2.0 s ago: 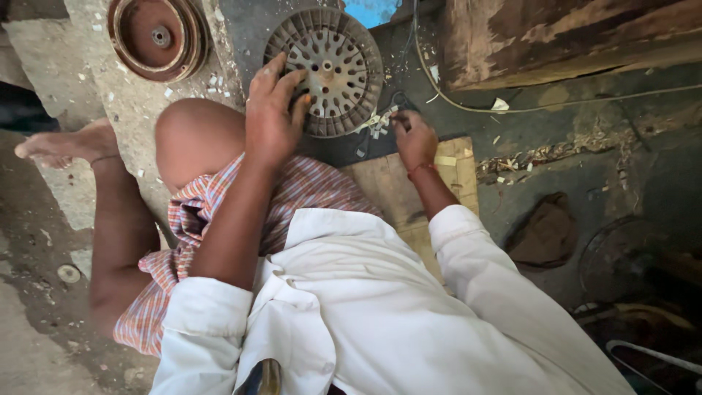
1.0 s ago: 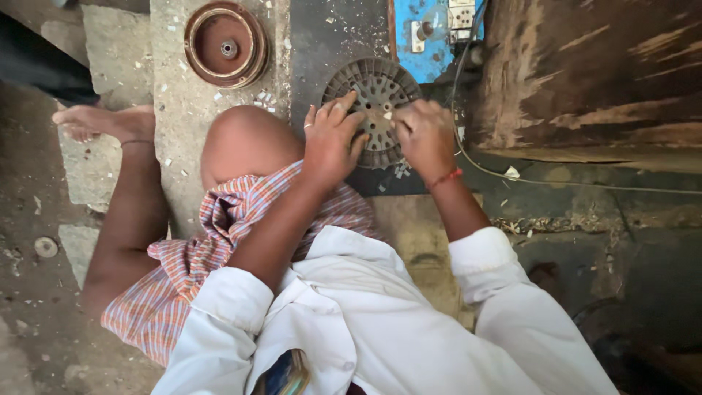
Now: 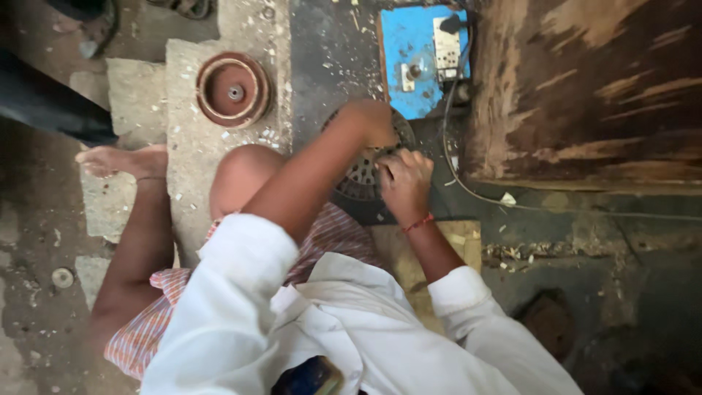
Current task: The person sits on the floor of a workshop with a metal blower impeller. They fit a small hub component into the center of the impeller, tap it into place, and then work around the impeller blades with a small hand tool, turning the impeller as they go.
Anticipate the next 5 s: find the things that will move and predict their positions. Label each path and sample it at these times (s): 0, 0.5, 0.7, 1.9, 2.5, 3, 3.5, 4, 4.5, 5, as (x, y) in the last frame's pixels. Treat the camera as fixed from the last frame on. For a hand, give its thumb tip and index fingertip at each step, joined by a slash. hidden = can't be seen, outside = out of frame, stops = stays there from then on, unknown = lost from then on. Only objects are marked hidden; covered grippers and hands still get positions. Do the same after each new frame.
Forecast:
left hand: (386, 143)/(373, 134) (397, 130)/(391, 122) (378, 101)/(369, 94) (362, 165)/(354, 137) (362, 160)/(361, 141) (363, 152)/(361, 137) (363, 153)/(361, 140) stops
right hand: (380, 167)/(379, 165) (380, 163)/(382, 160) (378, 159)/(380, 157) (381, 152)/(384, 150) (382, 148)/(381, 145) (382, 139)/(379, 135) (380, 141)/(376, 137) (382, 142)/(376, 138) stops

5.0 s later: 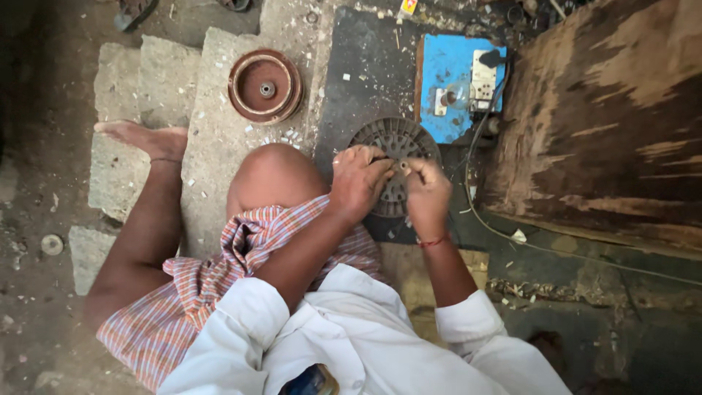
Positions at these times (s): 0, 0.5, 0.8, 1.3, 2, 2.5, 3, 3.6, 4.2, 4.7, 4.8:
left hand: (391, 176)/(391, 165) (391, 174)/(392, 163) (391, 174)/(391, 165) (393, 178)/(392, 164) (407, 175)/(399, 166) (398, 183)/(398, 166) (393, 185)/(392, 175) (391, 184)/(392, 174) (392, 182)/(394, 173) (393, 184)/(397, 167) (384, 183)/(384, 155)
right hand: (410, 171)/(405, 164) (411, 173)/(408, 164) (412, 173)/(408, 165) (412, 172)/(410, 167) (418, 164)/(414, 160) (416, 175)/(414, 171) (410, 180)/(408, 174) (408, 180)/(406, 175) (405, 183)/(402, 178) (415, 192)/(413, 189) (430, 189)/(430, 179)

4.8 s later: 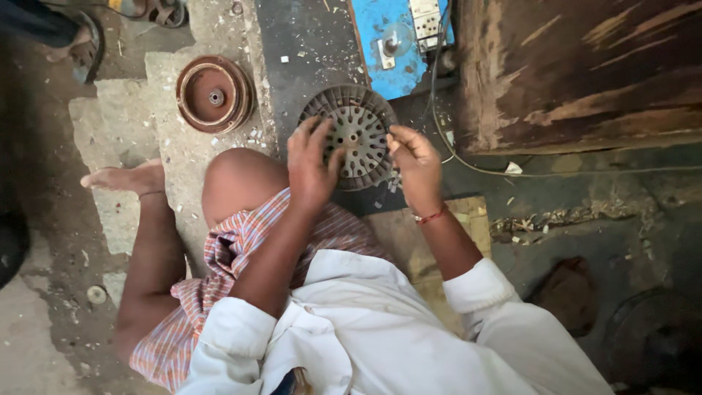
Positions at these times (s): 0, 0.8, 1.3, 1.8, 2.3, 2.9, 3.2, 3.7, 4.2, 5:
perforated metal disc with center shaft: (348, 137) (342, 130) (335, 132) (353, 126) (354, 125) (361, 129) (356, 126) (356, 126) (357, 127) (361, 135)
left hand: (340, 152)/(329, 124) (347, 146)/(339, 140) (339, 148)/(329, 138) (350, 134)/(345, 119) (351, 135)/(341, 124) (356, 143)/(349, 132) (353, 140)/(347, 127) (353, 138)/(346, 125) (353, 141)/(346, 129) (353, 150)/(347, 135)
right hand: (392, 144)/(388, 135) (395, 88)/(394, 79) (383, 120)/(378, 117) (376, 150)/(367, 146) (373, 148)/(370, 144) (371, 146)/(374, 139) (367, 148)/(369, 141) (367, 146)/(368, 142) (370, 140)/(371, 141) (373, 141)/(372, 144)

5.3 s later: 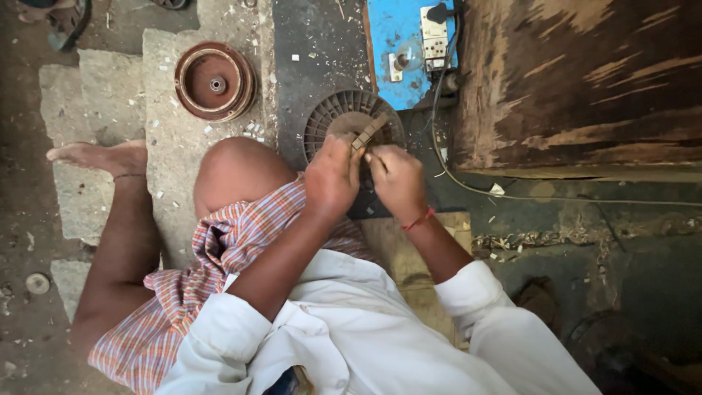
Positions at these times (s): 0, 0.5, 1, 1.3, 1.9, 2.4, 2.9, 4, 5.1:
left hand: (357, 152)/(352, 137) (357, 151)/(353, 135) (358, 154)/(354, 138) (357, 155)/(354, 140) (359, 150)/(351, 146) (360, 154)/(354, 144) (357, 154)/(352, 146) (348, 163)/(350, 145) (351, 160)/(346, 136)
right hand: (370, 154)/(372, 154) (369, 156)/(373, 150) (370, 155)/(374, 152) (373, 147)/(370, 155) (370, 147)/(371, 143) (370, 147)/(369, 152) (369, 153)/(372, 150) (372, 155)/(354, 167) (367, 147)/(367, 145)

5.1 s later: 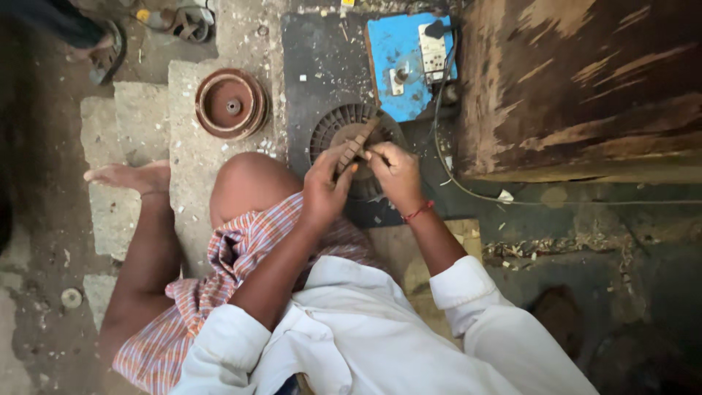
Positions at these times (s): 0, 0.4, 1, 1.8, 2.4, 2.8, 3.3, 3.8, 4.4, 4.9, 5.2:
perforated metal disc with center shaft: (354, 148) (366, 145) (363, 145) (363, 146) (366, 155) (361, 152) (367, 153) (359, 153) (361, 154) (368, 152) (371, 154)
left hand: (354, 167)/(348, 145) (373, 156)/(351, 129) (370, 150)/(364, 126) (367, 153)/(360, 131) (370, 160)/(362, 137) (367, 159)/(361, 137) (371, 163)/(362, 137) (366, 160)/(358, 137) (368, 158)/(360, 139) (372, 158)/(363, 137) (377, 159)/(367, 137)
right hand: (370, 155)/(370, 154) (378, 155)/(379, 153) (375, 150)/(372, 150) (374, 157)/(369, 159) (377, 161)/(377, 166) (371, 161)/(374, 161) (375, 160)/(369, 161) (368, 166)/(373, 170) (370, 163)/(377, 168) (376, 160)/(380, 162) (379, 159)/(375, 159)

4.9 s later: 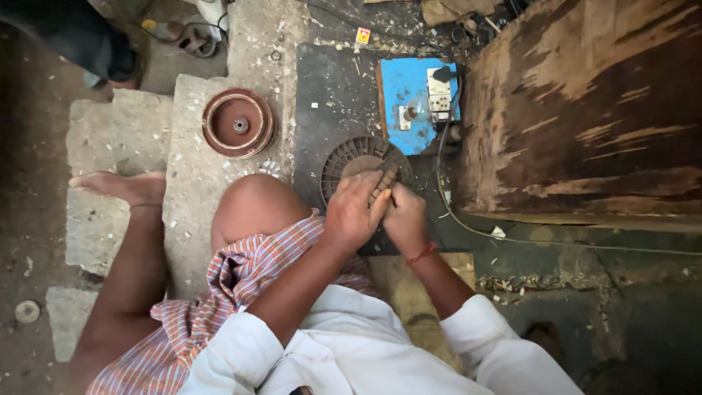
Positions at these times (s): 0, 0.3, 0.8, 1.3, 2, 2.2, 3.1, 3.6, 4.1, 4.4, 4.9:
perforated metal disc with center shaft: (380, 187) (382, 189) (369, 183) (358, 190) (359, 190) (361, 185) (360, 177) (355, 178) (360, 181) (361, 183) (350, 176)
left hand: (387, 194)/(379, 173) (390, 195)/(383, 173) (377, 191)/(374, 172) (359, 194)/(363, 177) (358, 192)/(361, 178) (357, 188)/(362, 176) (354, 178)/(357, 165) (353, 184)/(353, 168) (361, 189)/(361, 172) (356, 189)/(355, 172) (348, 181)/(347, 169)
right hand: (384, 193)/(387, 196) (387, 193)/(383, 193) (381, 192)/(379, 194) (372, 192)/(367, 193) (370, 198)/(370, 196) (365, 202)/(368, 194) (363, 193)/(368, 185) (362, 191)/(361, 192) (370, 194)/(369, 189) (376, 184)/(365, 189) (384, 184)/(378, 186)

